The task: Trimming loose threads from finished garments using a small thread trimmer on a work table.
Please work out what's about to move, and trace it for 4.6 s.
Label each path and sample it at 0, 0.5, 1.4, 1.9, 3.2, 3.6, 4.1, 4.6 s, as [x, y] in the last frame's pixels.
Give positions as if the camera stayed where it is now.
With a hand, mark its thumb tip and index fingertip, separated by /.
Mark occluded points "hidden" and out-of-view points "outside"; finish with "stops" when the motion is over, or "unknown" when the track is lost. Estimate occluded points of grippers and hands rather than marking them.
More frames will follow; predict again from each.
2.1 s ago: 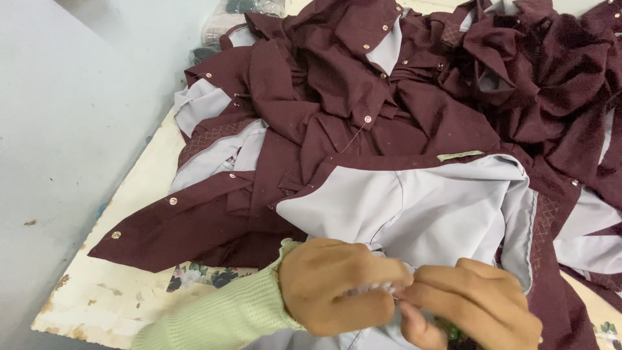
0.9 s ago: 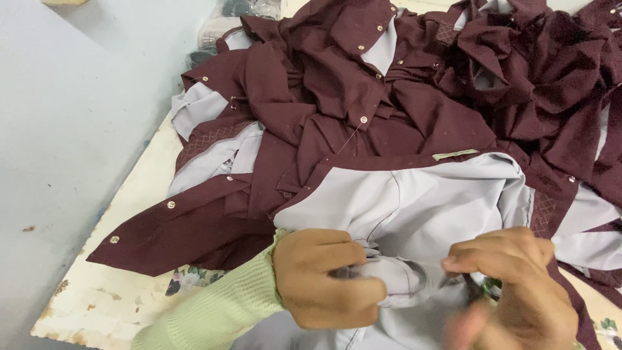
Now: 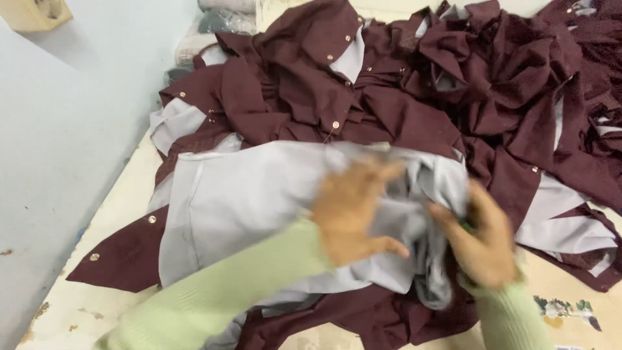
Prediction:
green thread trimmer: [466, 226] [450, 227] [416, 230] [419, 224] [372, 244] [371, 244] [427, 275] [429, 266]
light grey garment with maroon trim: [301, 219] [354, 204] [322, 247] [310, 235] [295, 217] [299, 217] [301, 222] [305, 220]
left hand: [413, 254]/[405, 164] [227, 121]/[239, 89] [343, 233]/[319, 222] [353, 241]/[342, 219] [364, 256]/[329, 244] [362, 257]/[336, 242] [364, 256]/[344, 232] [358, 251]/[342, 230]
right hand: [433, 208]/[438, 183] [544, 196]/[541, 165] [387, 225]/[373, 206] [435, 235]/[400, 203] [374, 242]/[373, 229] [377, 239]/[376, 227] [378, 295]/[402, 237] [373, 255]/[377, 232]

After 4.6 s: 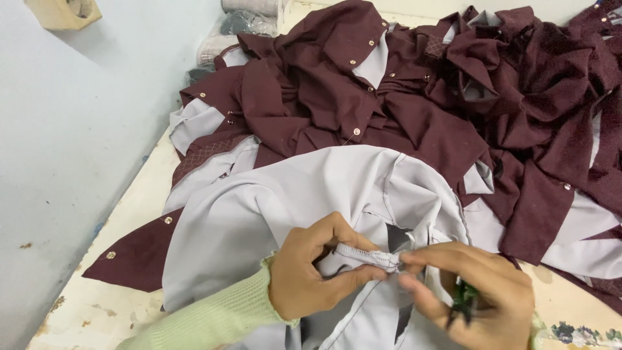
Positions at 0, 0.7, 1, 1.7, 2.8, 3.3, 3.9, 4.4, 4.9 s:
green thread trimmer: [463, 301] [451, 267] [414, 268] [448, 328] [429, 315] [382, 304] [410, 307] [435, 311] [451, 288]
light grey garment with maroon trim: [326, 238] [317, 240] [319, 240] [318, 236] [310, 237] stops
left hand: [382, 276]/[364, 252] [375, 272]/[337, 249] [376, 275]/[341, 252] [347, 294]/[351, 299] [340, 313]/[322, 320] [339, 317]/[324, 328] [335, 304]/[320, 322] [346, 298]/[322, 318] [341, 291]/[306, 322]
right hand: [398, 283]/[404, 257] [478, 293]/[440, 247] [424, 270]/[419, 253] [385, 298]/[383, 288] [370, 324]/[368, 304] [376, 315]/[373, 289] [387, 309]/[381, 304] [385, 303]/[388, 307] [404, 304]/[409, 268]

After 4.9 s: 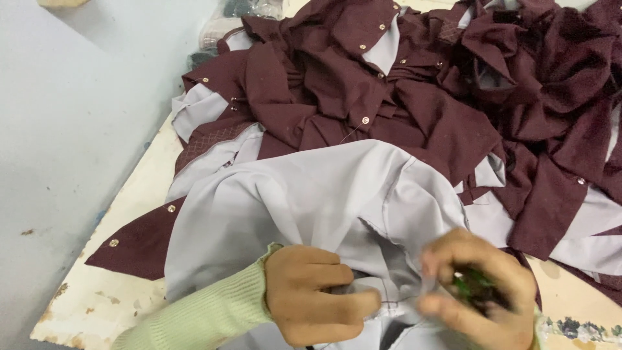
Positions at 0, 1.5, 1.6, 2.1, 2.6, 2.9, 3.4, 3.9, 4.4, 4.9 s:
green thread trimmer: [473, 290] [514, 284] [536, 279] [533, 261] [555, 278] [524, 322] outside [558, 328] [559, 340] [552, 327]
left hand: [357, 290]/[319, 320] [453, 285]/[443, 253] [450, 275]/[448, 263] [443, 274]/[445, 268] [448, 274]/[443, 262] [450, 265]/[444, 257] [460, 277]/[456, 282] [458, 297]/[450, 294] [458, 266]/[457, 259] [482, 327]/[457, 290]
right hand: [421, 304]/[428, 266] [458, 267]/[450, 258] [463, 262]/[470, 248] [530, 278]/[494, 244] [554, 295]/[519, 257] [446, 272]/[459, 270] [462, 287]/[465, 279] [479, 282]/[473, 288] [473, 304]/[509, 285] [471, 301]/[469, 290]

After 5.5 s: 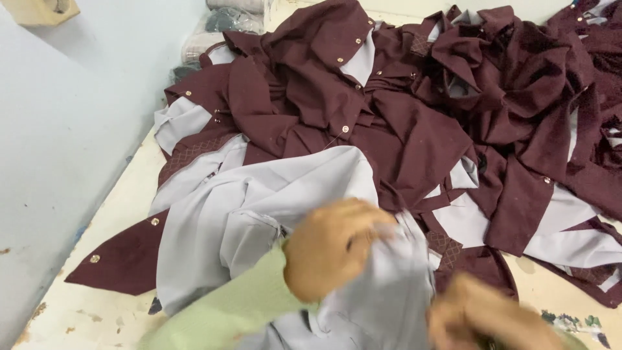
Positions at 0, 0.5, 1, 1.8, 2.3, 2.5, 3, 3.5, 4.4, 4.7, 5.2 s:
green thread trimmer: [500, 300] [497, 292] [492, 304] [476, 325] [466, 340] [462, 346] [519, 336] [490, 314] [477, 291] [473, 282] [468, 292]
light grey garment with maroon trim: [277, 238] [292, 239] [291, 237] [299, 234] [295, 237] [292, 238] [292, 241] [289, 239] stops
left hand: [365, 236]/[393, 234] [413, 280]/[419, 283] [430, 283]/[411, 258] [420, 269]/[416, 268] [405, 251]/[411, 260] [403, 261]/[415, 270] [422, 275]/[418, 281] [424, 281]/[416, 280] [426, 275]/[417, 275] [425, 277]/[420, 281] [423, 276]/[419, 280]
right hand: [446, 330]/outside [478, 280]/[453, 276] [484, 299]/[453, 258] [447, 287]/[443, 277] [549, 322]/[542, 324] [441, 288]/[439, 287] [524, 258]/[537, 232] [461, 301]/[449, 287] [484, 332]/[472, 335] [449, 277]/[460, 266] [465, 283]/[471, 273]

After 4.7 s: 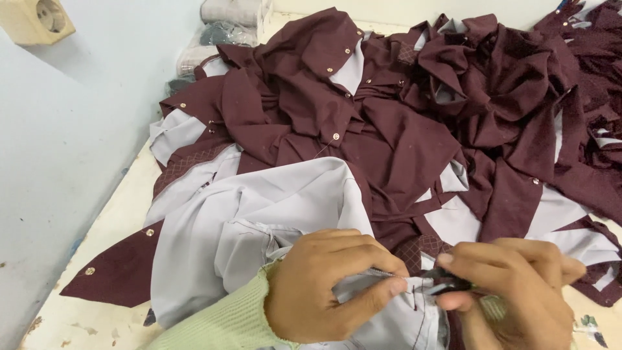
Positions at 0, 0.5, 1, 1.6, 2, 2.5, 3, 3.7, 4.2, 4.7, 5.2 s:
green thread trimmer: [455, 284] [451, 294] [469, 329] [438, 301] [440, 303] [455, 273] [452, 272] [500, 314] [460, 299] [512, 277] [478, 266]
left hand: [405, 280]/[402, 284] [403, 279]/[401, 283] [407, 295]/[384, 273] [407, 293]/[373, 275] [405, 291]/[372, 276] [407, 300]/[376, 286] [405, 297]/[376, 283] [396, 319]/[406, 287] [383, 243]/[381, 237] [384, 251]/[382, 248] [399, 273]/[410, 266]
right hand: [433, 280]/[443, 269] [448, 286]/[454, 275] [421, 315]/[421, 309] [433, 299]/[445, 284] [518, 321]/[532, 313] [443, 280]/[425, 277] [443, 281]/[432, 278] [436, 276]/[442, 264] [404, 287]/[416, 285] [486, 232]/[481, 232] [476, 302]/[450, 237]

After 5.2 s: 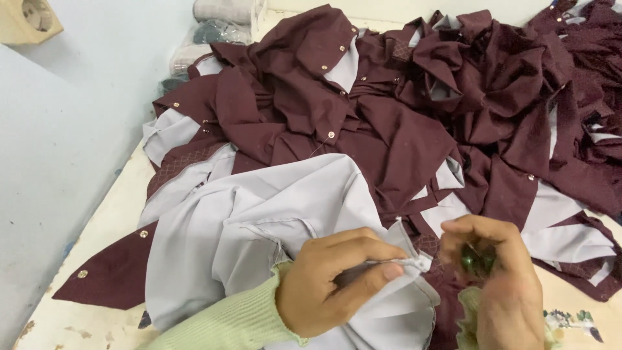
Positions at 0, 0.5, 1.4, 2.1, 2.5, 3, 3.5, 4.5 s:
green thread trimmer: [476, 261] [442, 279] [449, 273] [457, 321] [450, 306] [401, 215] [403, 215] [426, 254]
light grey garment with maroon trim: [277, 243] [279, 242] [272, 227] [273, 242] [277, 240] [291, 262] [291, 261] [283, 257]
left hand: [398, 268]/[409, 261] [401, 278]/[415, 274] [363, 287]/[340, 270] [379, 304]/[369, 298] [380, 263]/[373, 275] [363, 206]/[365, 217] [361, 205]/[365, 216] [373, 216]/[370, 226]
right hand: [475, 297]/[449, 232] [445, 287]/[432, 261] [401, 274]/[398, 248] [414, 327]/[408, 319] [393, 290]/[399, 275] [389, 214]/[388, 205] [396, 214]/[395, 208] [379, 232]/[385, 219]

